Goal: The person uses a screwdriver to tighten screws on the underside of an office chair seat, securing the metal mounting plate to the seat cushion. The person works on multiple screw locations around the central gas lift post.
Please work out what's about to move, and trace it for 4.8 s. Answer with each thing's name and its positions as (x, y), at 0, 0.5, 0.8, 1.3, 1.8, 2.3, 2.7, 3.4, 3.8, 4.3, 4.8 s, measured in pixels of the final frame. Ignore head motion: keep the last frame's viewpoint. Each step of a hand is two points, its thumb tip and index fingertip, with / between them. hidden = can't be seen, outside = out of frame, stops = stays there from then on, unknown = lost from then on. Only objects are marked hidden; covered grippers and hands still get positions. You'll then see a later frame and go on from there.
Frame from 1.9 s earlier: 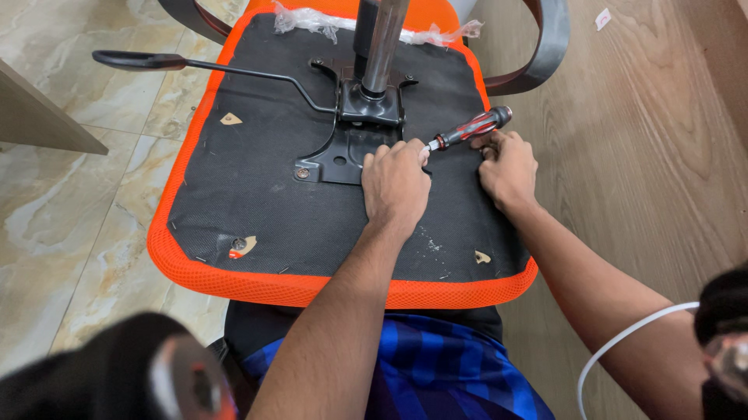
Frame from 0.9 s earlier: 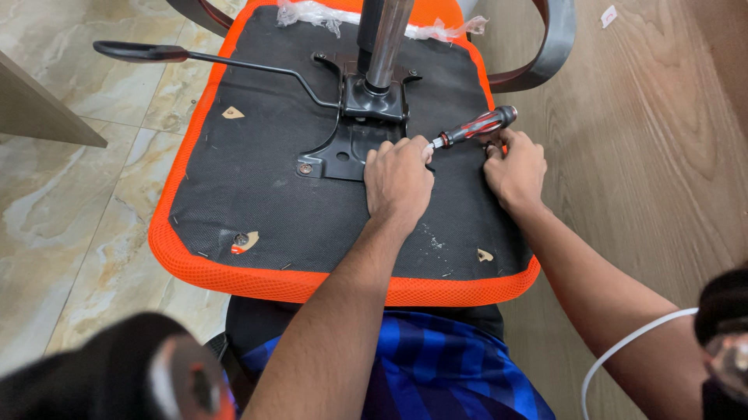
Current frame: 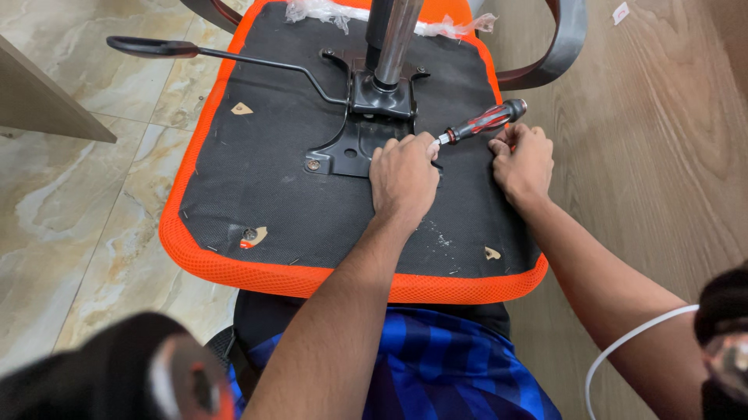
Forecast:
red and black screwdriver: (462, 132) (461, 132) (460, 134) (462, 131) (433, 122) stops
left hand: (433, 147)/(432, 157) (431, 144)/(430, 157) (430, 147)/(431, 158) (429, 146)/(429, 157) (401, 138)/(401, 148) stops

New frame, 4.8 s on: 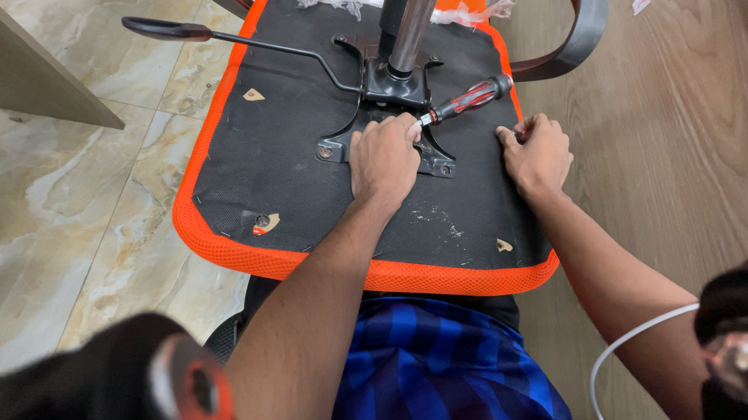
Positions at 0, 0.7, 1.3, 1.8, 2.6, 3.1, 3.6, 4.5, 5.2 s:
red and black screwdriver: (445, 111) (443, 110) (439, 98) (407, 78) (421, 73) (436, 80) (444, 86) (506, 97) (532, 90)
small dark screw: hidden (517, 133) (499, 128) (452, 146) (443, 162) (440, 162) (444, 163) hidden (454, 160)
left hand: (414, 125)/(414, 139) (414, 125)/(413, 140) (414, 118)/(415, 128) (397, 102)/(404, 94) (403, 104)/(411, 109) (412, 113)/(417, 117) (418, 115)/(423, 120) (474, 128)/(479, 117) (460, 167)/(454, 158)
right hand: (506, 131)/(522, 130) (504, 134)/(520, 127) (500, 131)/(508, 121) (455, 150)/(456, 139) (451, 164)/(453, 160) (445, 164)/(452, 161) (449, 167)/(449, 159) (506, 105)/(495, 100) (533, 78)/(523, 79)

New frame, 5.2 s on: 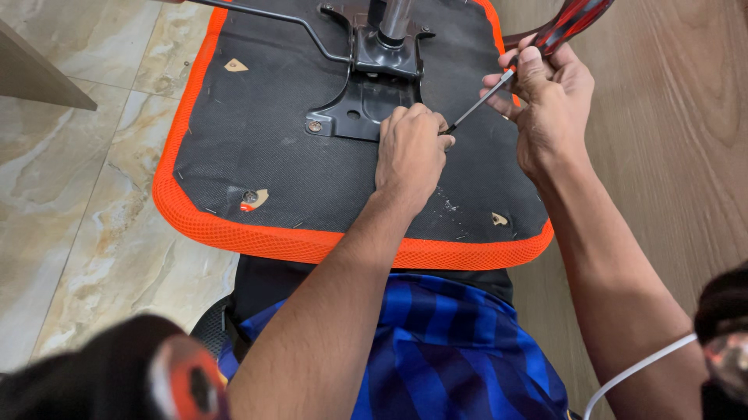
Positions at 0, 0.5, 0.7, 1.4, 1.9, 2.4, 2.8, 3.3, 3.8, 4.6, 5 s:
red and black screwdriver: (526, 57) (504, 58) (505, 56) (502, 62) (498, 58) (501, 64) (495, 62) (500, 68) (500, 68) (488, 64) (491, 65)
left hand: (451, 140)/(445, 131) (460, 133)/(451, 121) (474, 106)/(467, 103) (466, 108)/(474, 118) (473, 108)/(472, 106) (472, 108)/(477, 110) (462, 111)/(469, 121) (464, 119)/(465, 126) (466, 120)/(468, 121) stops
right hand: (528, 43)/(517, 46) (494, 49)/(502, 52) (492, 51)/(503, 53) (491, 18)/outside (480, 40)/(528, 18) (501, 44)/(527, 16) (503, 44)/(510, 12) (492, 43)/(508, 19) (479, 45)/(511, 17) (494, 50)/(508, 23) (490, 54)/(503, 20)

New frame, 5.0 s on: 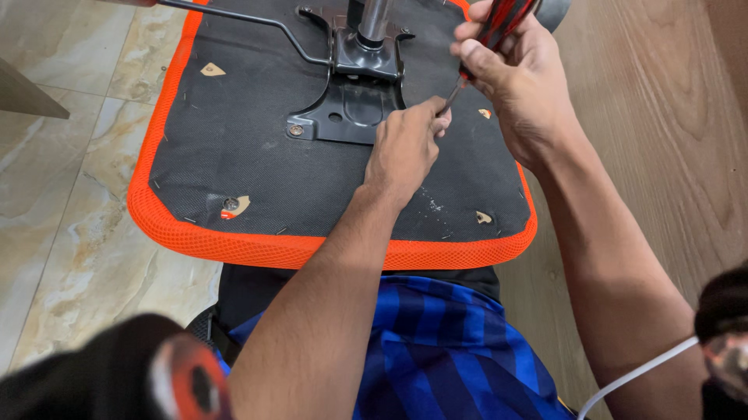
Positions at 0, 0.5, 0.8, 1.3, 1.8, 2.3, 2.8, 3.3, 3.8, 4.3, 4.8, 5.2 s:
left hand: (443, 122)/(445, 121) (439, 130)/(447, 126) (432, 138)/(445, 121) (434, 132)/(442, 121) (435, 130)/(445, 119) (440, 127)/(449, 116) (444, 129)/(447, 121) (444, 130)/(441, 121) (442, 133)/(441, 119) (438, 131)/(442, 122) (439, 129)/(445, 124) (444, 127)/(447, 119)
right hand: (469, 55)/(480, 21) (467, 49)/(487, 24) (474, 64)/(480, 36) (473, 63)/(477, 32) (473, 67)/(475, 39) (461, 58)/(476, 39) (456, 55)/(482, 32) (463, 55)/(495, 33) (463, 62)/(494, 36) (466, 57)/(486, 34) (473, 60)/(474, 31) (456, 58)/(476, 34)

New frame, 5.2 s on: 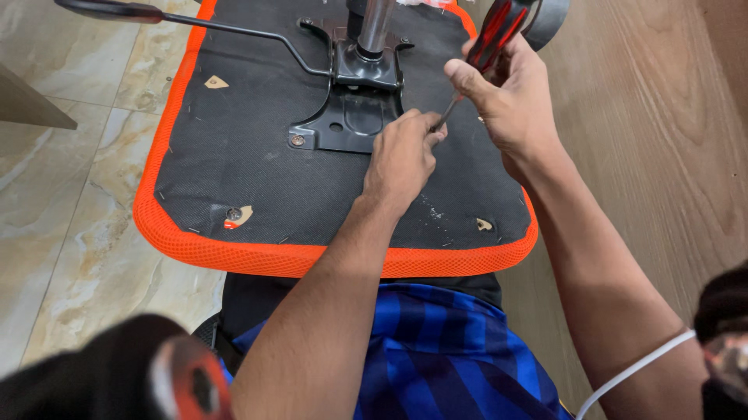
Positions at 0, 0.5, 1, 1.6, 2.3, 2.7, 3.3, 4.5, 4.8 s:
right hand: (450, 69)/(468, 45) (449, 73)/(485, 53) (449, 72)/(482, 57) (458, 65)/(497, 56) (454, 64)/(472, 39) (458, 66)/(483, 46) (443, 69)/(472, 48) (451, 76)/(458, 53) (449, 73)/(476, 56)

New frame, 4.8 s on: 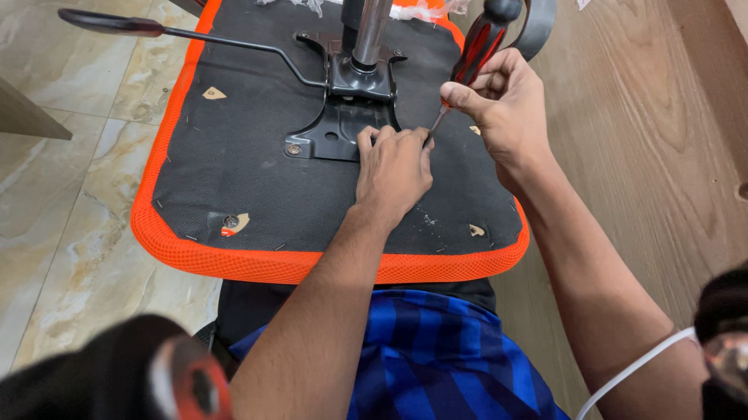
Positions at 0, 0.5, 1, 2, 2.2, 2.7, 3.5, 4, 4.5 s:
left hand: (429, 151)/(428, 143) (428, 151)/(428, 145) (430, 155)/(430, 145) (434, 151)/(426, 140) (432, 150)/(428, 148) (436, 148)/(430, 138) (437, 150)/(431, 147) (430, 130)/(427, 150) (428, 134)/(431, 146)
right hand: (446, 86)/(471, 71) (459, 88)/(462, 65) (468, 87)/(469, 62) (453, 82)/(460, 67) (453, 79)/(460, 67) (462, 81)/(465, 63) (465, 68)/(472, 53) (470, 64)/(467, 47) (454, 62)/(446, 44)

